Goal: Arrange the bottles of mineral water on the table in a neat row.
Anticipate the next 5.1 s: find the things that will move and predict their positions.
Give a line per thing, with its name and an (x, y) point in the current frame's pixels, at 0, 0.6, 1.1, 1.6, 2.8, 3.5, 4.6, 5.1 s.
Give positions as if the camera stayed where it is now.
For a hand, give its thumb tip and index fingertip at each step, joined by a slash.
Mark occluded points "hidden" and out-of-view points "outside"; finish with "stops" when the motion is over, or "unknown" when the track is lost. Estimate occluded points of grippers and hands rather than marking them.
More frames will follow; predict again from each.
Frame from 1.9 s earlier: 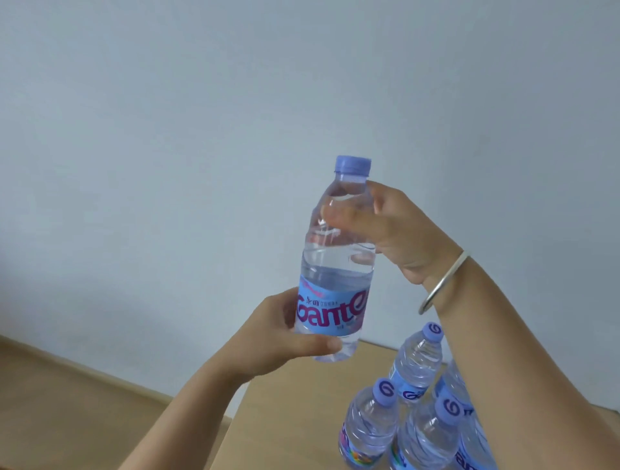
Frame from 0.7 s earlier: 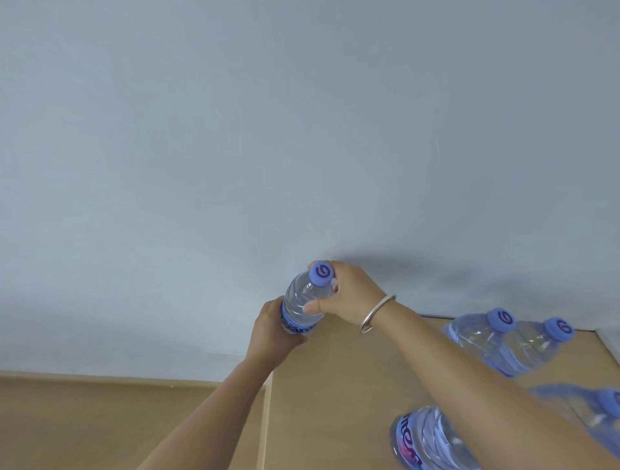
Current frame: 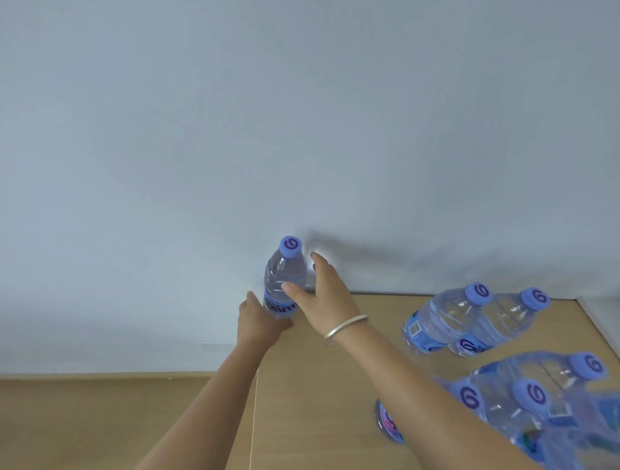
clear water bottle with blue cap: (412, 415) (412, 415) (422, 412) (447, 439) (327, 376) (284, 317) stops
left hand: (294, 322)/(263, 299) (384, 466)/(368, 406) outside/(369, 414) outside/(403, 469) (334, 469)/(315, 404) (293, 361)/(270, 327) (348, 409)/(311, 358) (354, 419)/(324, 363)
right hand: (285, 282)/(305, 253) (409, 433)/(454, 387) (419, 405)/(435, 386) (528, 434)/(503, 406) (327, 372)/(324, 343) (276, 322)/(284, 289) (439, 286)/(486, 284) (460, 270)/(469, 274)

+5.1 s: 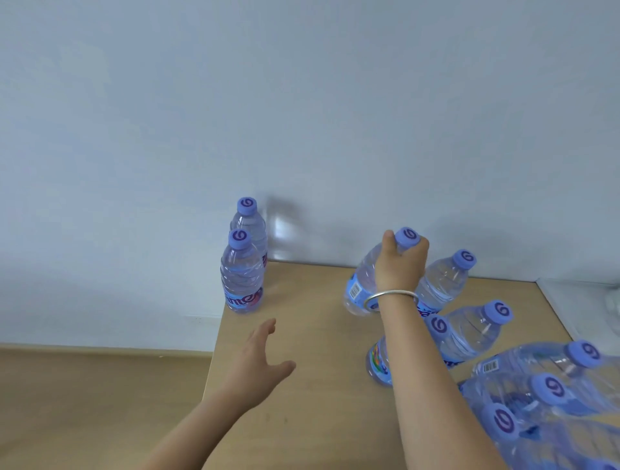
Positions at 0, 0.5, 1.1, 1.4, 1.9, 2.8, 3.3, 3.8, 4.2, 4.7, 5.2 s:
clear water bottle with blue cap: (377, 273) (321, 267) (306, 294) (306, 275) (270, 283) (231, 319) (233, 310) stops
clear water bottle with blue cap: (407, 349) (407, 349) (407, 349) (407, 349) (407, 349) (407, 349) (407, 349) (407, 349) (405, 351) (363, 352) (316, 358)
left hand: (294, 357)/(274, 313) (325, 327)/(292, 281) (291, 392)/(326, 347) (307, 368)/(301, 308) (286, 371)/(265, 325) (255, 362)/(234, 332) (257, 347)/(232, 315) (274, 401)/(223, 346) (313, 430)/(274, 360) (294, 362)/(319, 356) (302, 428)/(277, 359)
right hand: (394, 230)/(405, 236) (334, 205)/(345, 219) (310, 241)/(291, 209) (305, 225)/(316, 201) (256, 252)/(266, 239) (219, 324)/(220, 289) (221, 316)/(226, 273) (442, 297)/(498, 282) (387, 327)/(431, 319) (377, 332)/(381, 289) (318, 321)/(323, 288)

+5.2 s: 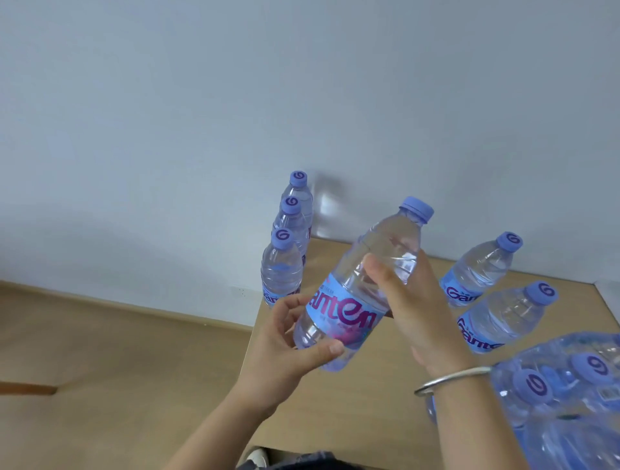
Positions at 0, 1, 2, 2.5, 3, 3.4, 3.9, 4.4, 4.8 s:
clear water bottle with blue cap: (360, 286) (274, 312) (269, 311) (273, 305) stops
clear water bottle with blue cap: (479, 270) (479, 270) (479, 270) (479, 270) (472, 268) (447, 229) (411, 250) (408, 257) (399, 254)
left hand: (342, 350)/(322, 299) (279, 361)/(278, 323) (278, 358)/(264, 331) (355, 355)/(344, 323) (362, 366)/(356, 345) (369, 325)/(363, 290) (393, 327)/(382, 273) (384, 335)/(396, 317) (380, 334)/(377, 290)
right hand: (362, 262)/(367, 241) (271, 332)/(277, 284) (266, 333)/(279, 277) (486, 237)/(520, 240) (484, 236)/(496, 250) (457, 191)/(467, 197) (439, 179)/(446, 191) (452, 207)/(407, 187) (420, 220)/(403, 203)

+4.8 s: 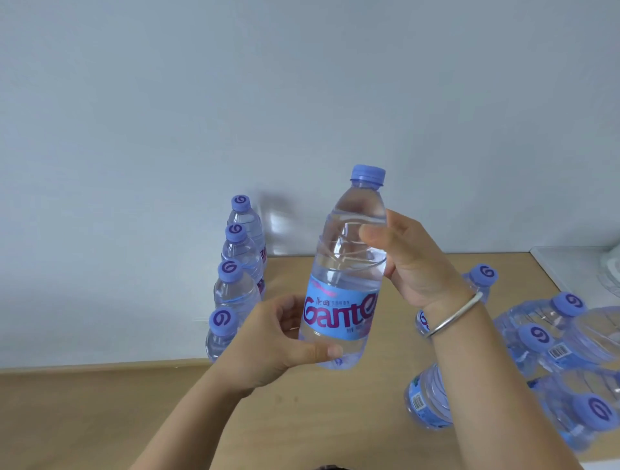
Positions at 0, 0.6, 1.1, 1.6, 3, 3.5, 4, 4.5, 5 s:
clear water bottle with blue cap: (346, 268) (324, 282) (289, 234) (279, 232) (284, 227) stops
clear water bottle with blue cap: (460, 296) (460, 296) (460, 296) (460, 296) (402, 269) (349, 270) (340, 262) (302, 278) (280, 271)
left hand: (338, 358)/(332, 308) (329, 348)/(322, 316) (319, 340)/(283, 301) (327, 344)/(293, 307) (361, 338)/(324, 272) (342, 360)/(337, 311) (355, 364)/(337, 315) (329, 344)/(301, 311) (318, 380)/(295, 337)
right hand: (356, 235)/(338, 220) (316, 268)/(323, 255) (281, 236)/(292, 224) (272, 236)/(288, 216) (411, 230)/(432, 223) (355, 224)/(357, 192) (337, 206)/(334, 207) (287, 254)/(281, 233) (269, 262)/(276, 245)

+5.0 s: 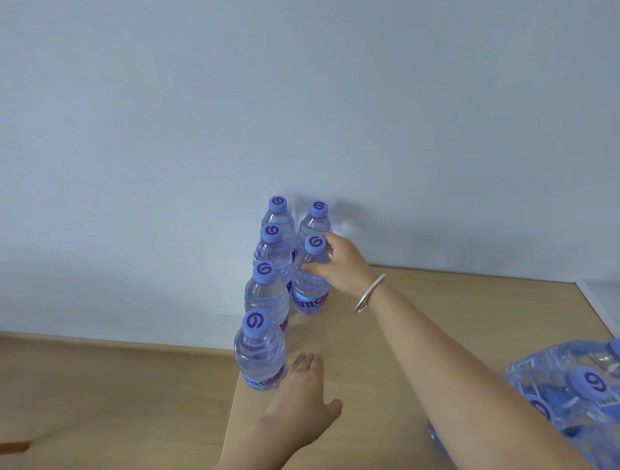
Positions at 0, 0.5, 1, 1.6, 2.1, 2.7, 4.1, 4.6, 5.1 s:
clear water bottle with blue cap: (311, 276) (314, 271) (321, 266) stops
clear water bottle with blue cap: (477, 429) (477, 429) (477, 429) (475, 387) (408, 332) (373, 329) (313, 308) stops
left hand: (340, 392)/(319, 344) (341, 387)/(328, 342) (390, 411)/(379, 361) (437, 451)/(415, 362) (418, 439)/(414, 387) (383, 423)/(378, 372) (337, 403)/(321, 360) (359, 393)/(349, 350) (407, 392)/(397, 349)
right hand: (301, 266)/(309, 249) (308, 261)/(317, 235) (494, 362)/(511, 345) (480, 334)/(522, 372) (428, 310)/(384, 267) (381, 275)/(373, 263) (299, 310)/(305, 276) (387, 319)/(397, 290) (561, 372)/(607, 356)

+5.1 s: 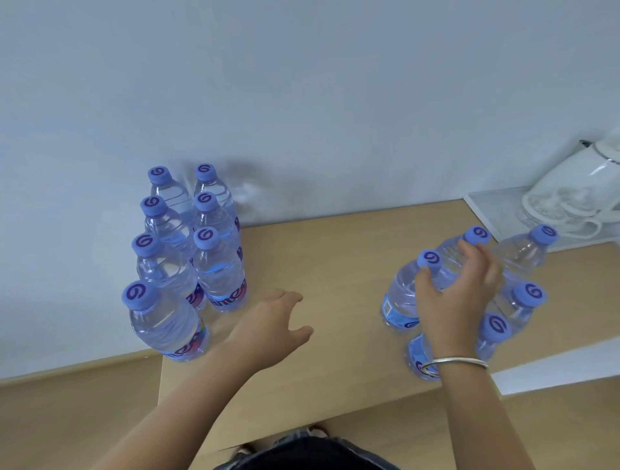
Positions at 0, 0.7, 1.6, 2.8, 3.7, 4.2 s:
clear water bottle with blue cap: (408, 293) (365, 291) (225, 419) (206, 340) (217, 313) (222, 312)
left hand: (312, 320)/(303, 287) (330, 353)/(296, 294) outside/(255, 432) (205, 464)/(224, 385) (214, 420)/(195, 365) (254, 402)/(243, 354)
right hand: (425, 266)/(454, 244) (370, 241)/(376, 226) (188, 367)/(197, 328) (195, 317)/(216, 285) (206, 328)/(214, 295) (255, 368)/(268, 319)

